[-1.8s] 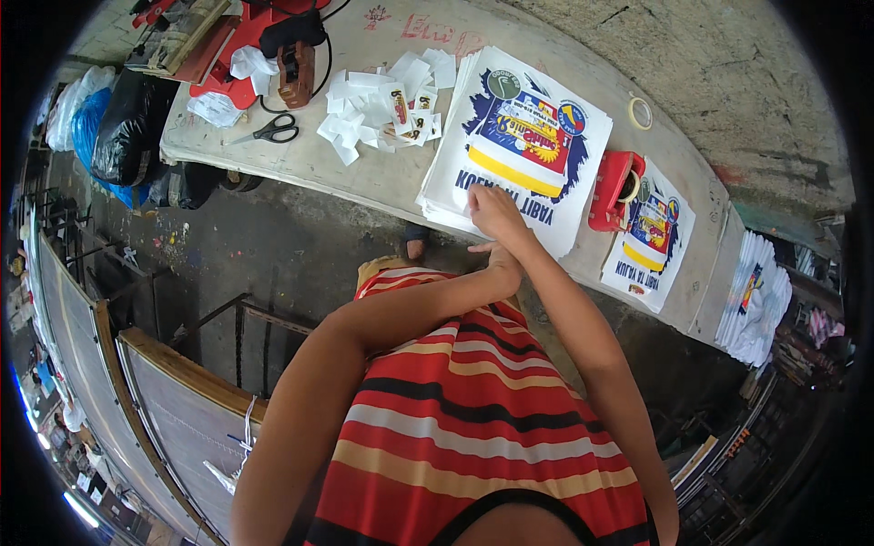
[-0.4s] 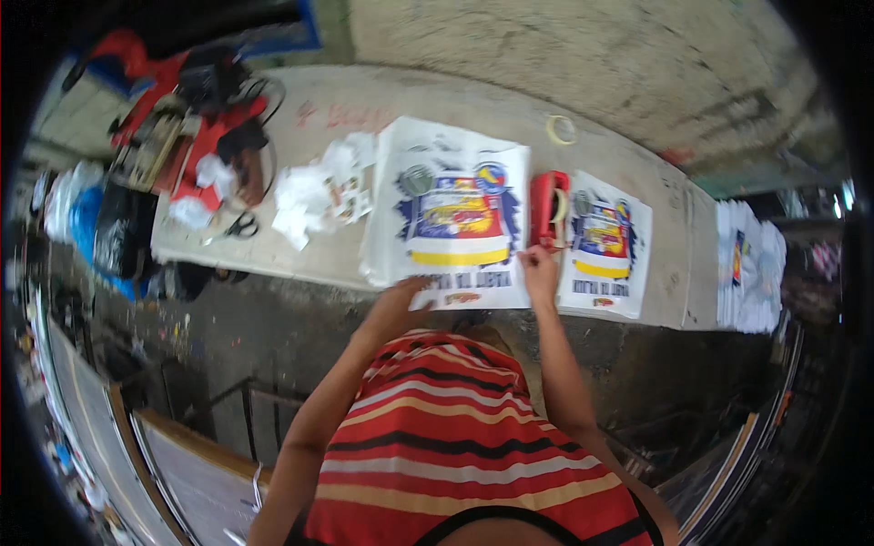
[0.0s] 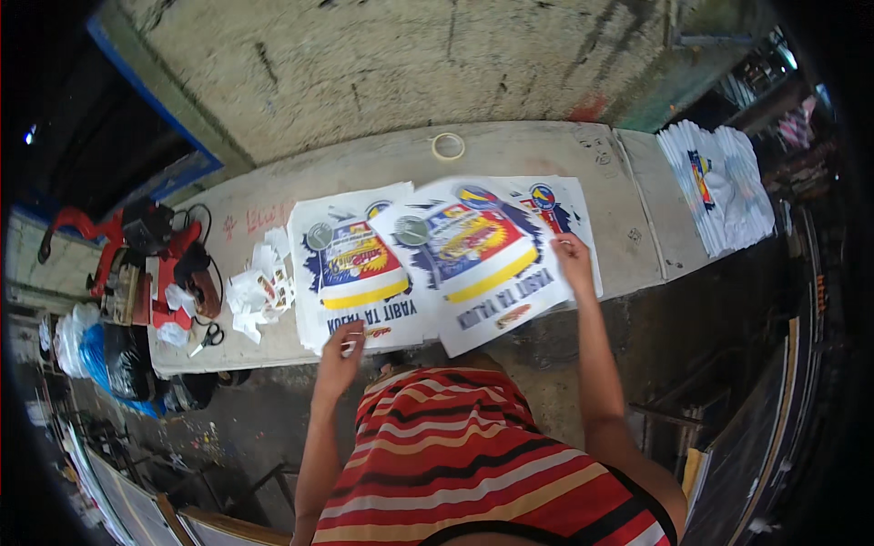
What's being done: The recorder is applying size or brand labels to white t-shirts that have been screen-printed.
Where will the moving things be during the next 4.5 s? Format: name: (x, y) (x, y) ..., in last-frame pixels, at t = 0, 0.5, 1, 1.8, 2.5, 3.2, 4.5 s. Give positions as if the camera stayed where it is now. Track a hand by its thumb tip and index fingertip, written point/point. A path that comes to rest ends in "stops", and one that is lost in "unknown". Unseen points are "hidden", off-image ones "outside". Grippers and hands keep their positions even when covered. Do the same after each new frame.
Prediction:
white printed fabric panel: (478, 259) (522, 245) (538, 243) (532, 238) (541, 240) (532, 241) (532, 241)
left hand: (365, 341)/(364, 326) (503, 295)/(479, 267) (502, 272)/(477, 243) (510, 283)/(483, 246) (505, 318)/(495, 267) (502, 323)/(491, 281) (250, 272)/(252, 272)
right hand: (551, 245)/(552, 242) (578, 246)/(580, 243) (584, 259)/(588, 254) (572, 219)/(583, 201) (584, 307)/(591, 258) (584, 305)/(582, 273) (373, 292)/(373, 265)

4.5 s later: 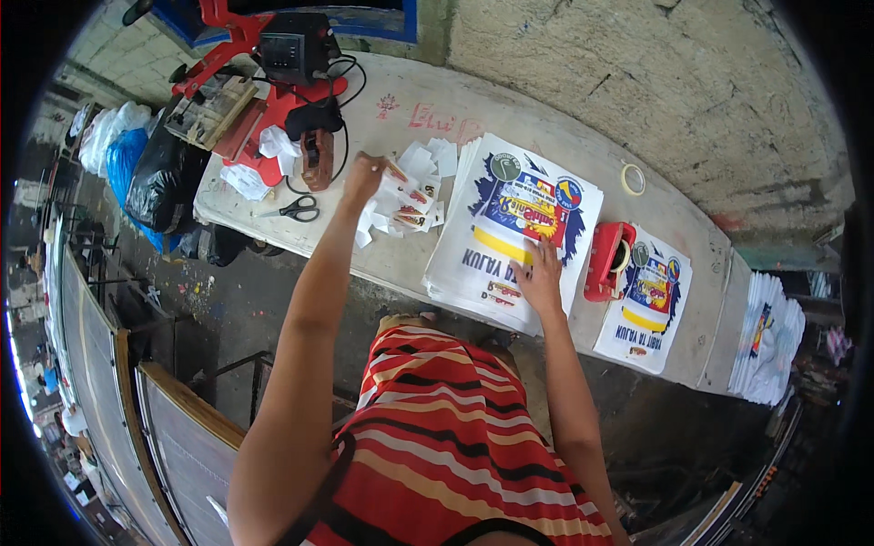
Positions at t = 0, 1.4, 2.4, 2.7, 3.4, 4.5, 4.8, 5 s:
small logo label: (395, 171) (503, 290) (504, 297) (499, 293) stops
short strip of tape: hidden hidden hidden hidden (615, 283) (602, 322) (530, 305) (520, 296)
left hand: (390, 165)/(389, 165) (480, 281)/(472, 275) (479, 304)/(498, 287) (487, 319)/(502, 287) (476, 318)/(498, 287) (483, 312)/(504, 287) (489, 315)/(515, 293) (488, 316)/(514, 292)
right hand: (518, 266)/(533, 242) (521, 297)/(526, 304) (516, 298)/(534, 300) (605, 291)/(616, 288) (615, 292)/(621, 288) (597, 324)/(606, 316) (535, 309)/(538, 311) (524, 300)/(526, 301)

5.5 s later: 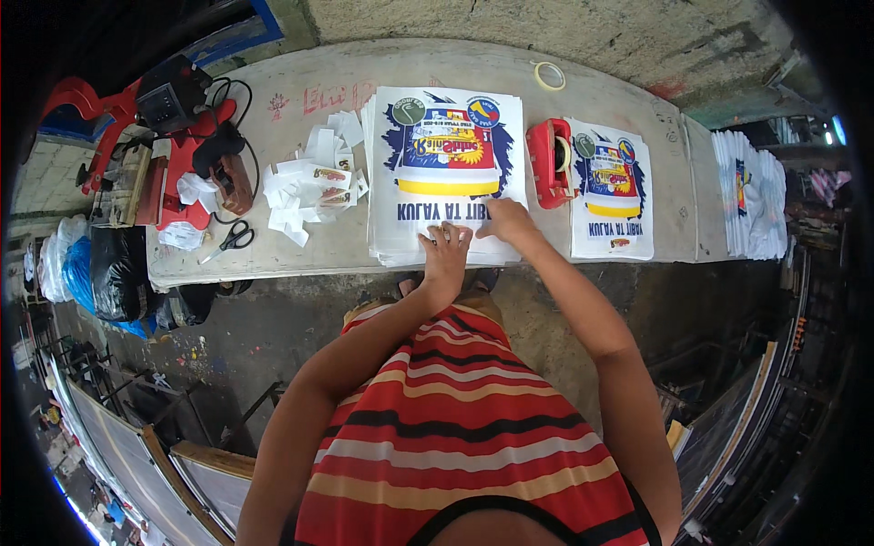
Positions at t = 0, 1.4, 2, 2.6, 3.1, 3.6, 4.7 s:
white printed fabric panel: (448, 167) (448, 167) (448, 167) (448, 167) (448, 167) (448, 167) (466, 173)
small logo label: (449, 235) (449, 235) (449, 235) (449, 235) hidden hidden (480, 242)
short strip of tape: hidden (569, 192) (570, 197) (454, 219) (424, 231) hidden hidden
left hand: (452, 261)/(465, 228) (456, 261)/(473, 231) (456, 263)/(473, 233) (464, 263)/(472, 231) (467, 276)/(457, 243) (464, 268)/(468, 236) (438, 270)/(428, 234)
right hand: (480, 231)/(489, 217) (572, 192)/(576, 191) (571, 208)/(577, 196) (459, 221)/(457, 217) (423, 232)/(428, 223) (425, 231)/(435, 219) (521, 203)/(528, 204)

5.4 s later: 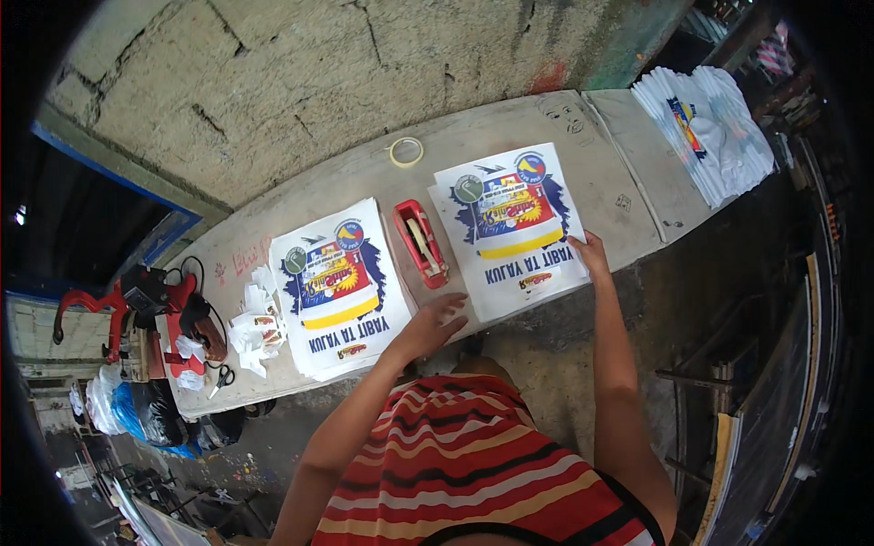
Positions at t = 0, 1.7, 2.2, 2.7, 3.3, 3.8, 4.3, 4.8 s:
small logo label: hidden hidden hidden (258, 323) (267, 319) (298, 332) (342, 348) (329, 342)
left hand: (464, 321)/(463, 296) (522, 315)/(504, 269) (496, 297)/(463, 264) (379, 333)/(375, 326) (266, 315)/(256, 317) (299, 330)/(302, 329) (345, 353)/(339, 352) (331, 344)/(326, 339)
right hand: (568, 237)/(566, 232) (489, 187)/(484, 164) (531, 197)/(542, 172) (553, 255)/(555, 239) (442, 346)/(441, 342) (370, 343)/(373, 336) (377, 337)/(387, 334) (363, 334)/(374, 332)

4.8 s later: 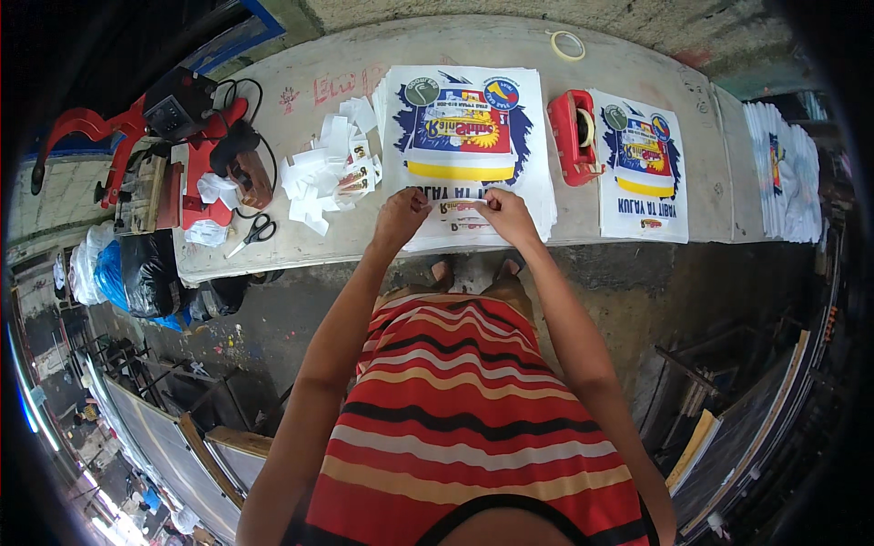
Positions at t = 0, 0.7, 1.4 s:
small logo label: (457, 205) (467, 215) (465, 221)
left hand: (429, 209)/(421, 202) (434, 210)/(427, 212) (441, 225)/(429, 215)

